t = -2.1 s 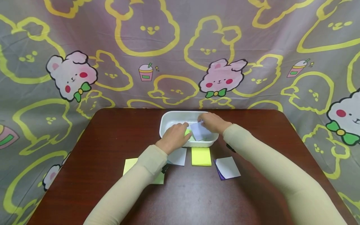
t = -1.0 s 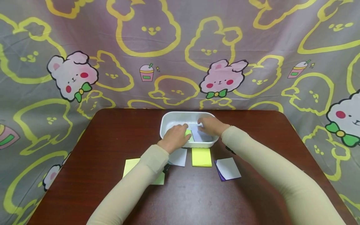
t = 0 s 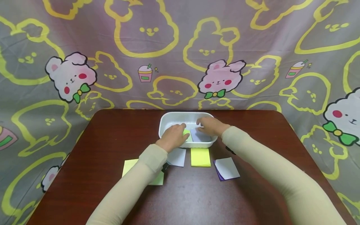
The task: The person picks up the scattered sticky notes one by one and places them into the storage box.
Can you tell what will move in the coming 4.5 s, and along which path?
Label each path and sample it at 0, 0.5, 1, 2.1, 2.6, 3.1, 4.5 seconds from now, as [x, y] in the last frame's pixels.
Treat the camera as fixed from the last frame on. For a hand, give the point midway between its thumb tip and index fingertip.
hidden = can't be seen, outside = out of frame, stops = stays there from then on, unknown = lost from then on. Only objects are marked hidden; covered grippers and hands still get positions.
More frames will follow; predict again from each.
left hand: [187, 131] [187, 130] [186, 129] [183, 130] [180, 131] [176, 133] [157, 139]
right hand: [197, 127] [196, 126] [194, 127] [193, 133] [191, 137] [188, 141] [180, 155]

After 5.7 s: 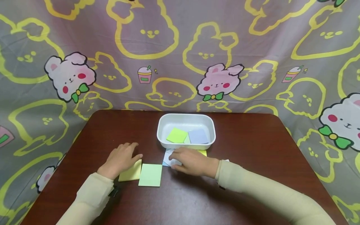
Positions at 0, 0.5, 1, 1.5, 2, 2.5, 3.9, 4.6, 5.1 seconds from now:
pale yellow sticky note pad: [131, 170] [131, 170] [131, 170] [130, 170] [130, 167] [128, 161] [135, 154] [139, 150] [142, 145]
left hand: [139, 151] [136, 164] [134, 167] [133, 167] [130, 159] [130, 153] [138, 146] [141, 142] [143, 139]
right hand: [171, 164] [170, 165] [169, 165] [168, 163] [167, 163] [166, 162] [163, 159] stops

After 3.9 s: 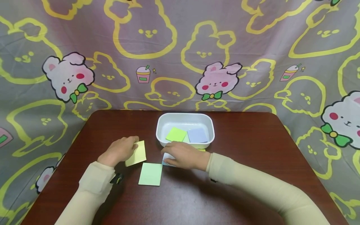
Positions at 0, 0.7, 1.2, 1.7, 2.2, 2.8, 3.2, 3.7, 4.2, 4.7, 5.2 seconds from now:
pale yellow sticky note pad: [134, 154] [137, 149] [140, 145] [146, 141] [148, 137] [155, 131] [160, 128] [165, 125] [170, 123] stops
left hand: [137, 146] [140, 141] [142, 139] [148, 134] [150, 130] [156, 124] [161, 120] [167, 119] [172, 116] stops
right hand: [162, 159] [161, 158] [161, 157] [159, 158] [161, 156] [167, 152] [169, 149] [171, 146] [172, 144] [174, 142] [175, 141]

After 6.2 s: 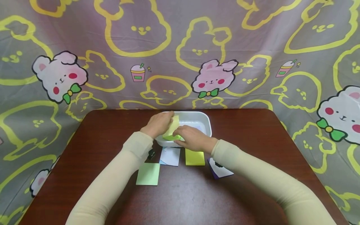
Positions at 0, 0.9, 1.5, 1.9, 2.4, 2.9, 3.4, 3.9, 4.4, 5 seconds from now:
pale yellow sticky note pad: [170, 126] [171, 131] [171, 132] [170, 132] [170, 132] stops
left hand: [173, 119] [172, 126] [173, 128] [172, 127] [170, 126] [167, 126] [167, 127] [171, 129] stops
right hand: [173, 139] [175, 140] [175, 140] [176, 139] [177, 138] [178, 138] [178, 137] [178, 136] [180, 136] [181, 134]

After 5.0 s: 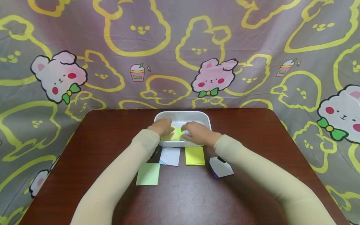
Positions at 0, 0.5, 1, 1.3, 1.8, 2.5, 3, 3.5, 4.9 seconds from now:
left hand: [172, 128] [174, 128] [174, 125] [178, 125] [181, 128] [187, 136] [193, 144] [197, 146] [205, 164]
right hand: [181, 134] [182, 133] [184, 133] [185, 135] [190, 139] [198, 145] [205, 152] [212, 155] [217, 163]

